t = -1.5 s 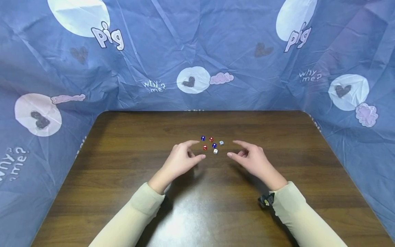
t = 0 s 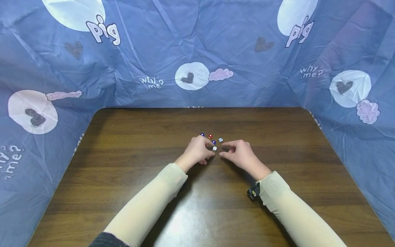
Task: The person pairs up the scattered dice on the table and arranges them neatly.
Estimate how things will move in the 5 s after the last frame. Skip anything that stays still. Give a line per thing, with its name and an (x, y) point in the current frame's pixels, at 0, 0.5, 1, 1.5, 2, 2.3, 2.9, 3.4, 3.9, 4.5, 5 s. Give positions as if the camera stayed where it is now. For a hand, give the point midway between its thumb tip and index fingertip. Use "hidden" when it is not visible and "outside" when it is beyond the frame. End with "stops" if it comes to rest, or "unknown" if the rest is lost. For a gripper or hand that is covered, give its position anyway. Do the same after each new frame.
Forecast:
white die: (215, 148) (215, 149) (215, 149) (213, 154) (209, 162) stops
left hand: (212, 149) (213, 149) (213, 150) (211, 155) (207, 164) stops
right hand: (218, 148) (219, 149) (219, 150) (218, 152) (211, 159) (207, 162) (205, 162) (205, 162) (205, 163) (205, 163) (217, 148)

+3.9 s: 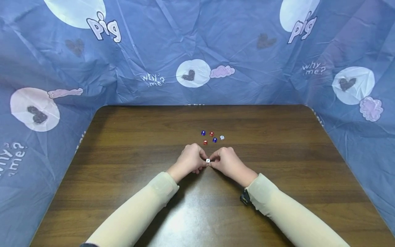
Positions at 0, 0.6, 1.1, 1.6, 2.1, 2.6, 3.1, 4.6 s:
white die: (222, 138) (222, 138) (222, 138) (222, 138) (222, 138) (222, 138) (223, 145) (212, 162)
right hand: (206, 160) (206, 161) (218, 146) (221, 137) (219, 138) (219, 139) (220, 145) (210, 161)

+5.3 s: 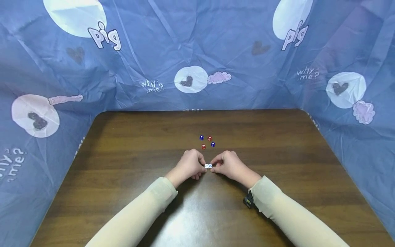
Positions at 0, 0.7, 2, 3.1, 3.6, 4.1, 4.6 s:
red die: (204, 147) (204, 147) (204, 147) (203, 148) (203, 148) (205, 157) (206, 159)
left hand: (204, 168) (201, 162) (199, 144) (202, 148) (202, 149) (204, 157) (205, 160)

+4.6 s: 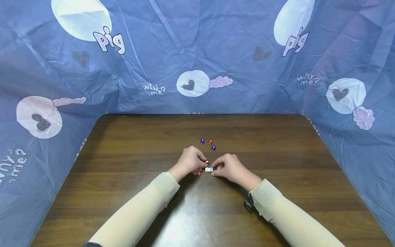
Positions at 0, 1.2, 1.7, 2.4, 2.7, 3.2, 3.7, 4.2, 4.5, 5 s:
red die: (210, 142) (210, 142) (210, 142) (210, 142) (210, 141) (212, 142) (212, 141) (216, 142) (219, 143) (217, 153)
right hand: (208, 169) (221, 151) (215, 141) (208, 141) (207, 142) (209, 142) (209, 142) (213, 143) (216, 144) (213, 153)

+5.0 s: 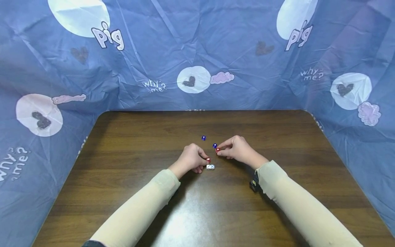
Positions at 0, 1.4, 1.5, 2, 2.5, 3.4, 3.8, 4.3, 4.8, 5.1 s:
red die: (218, 150) (212, 160) stops
left hand: (207, 161) (207, 160) (207, 161) (206, 160) (202, 156) (200, 138) (201, 137) stops
right hand: (214, 150) (209, 159) stops

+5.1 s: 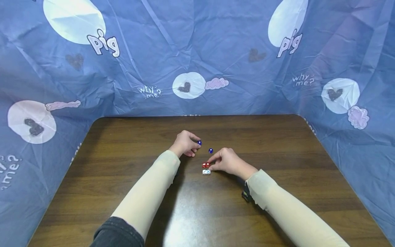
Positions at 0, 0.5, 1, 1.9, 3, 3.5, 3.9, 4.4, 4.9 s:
blue die: (199, 143) (200, 143) (199, 146) (202, 158) stops
left hand: (199, 143) (199, 144) (198, 146) (201, 158) stops
right hand: (206, 164) (206, 164) (205, 164) (206, 164) (211, 159) (209, 149) (207, 150) (208, 150) (206, 156)

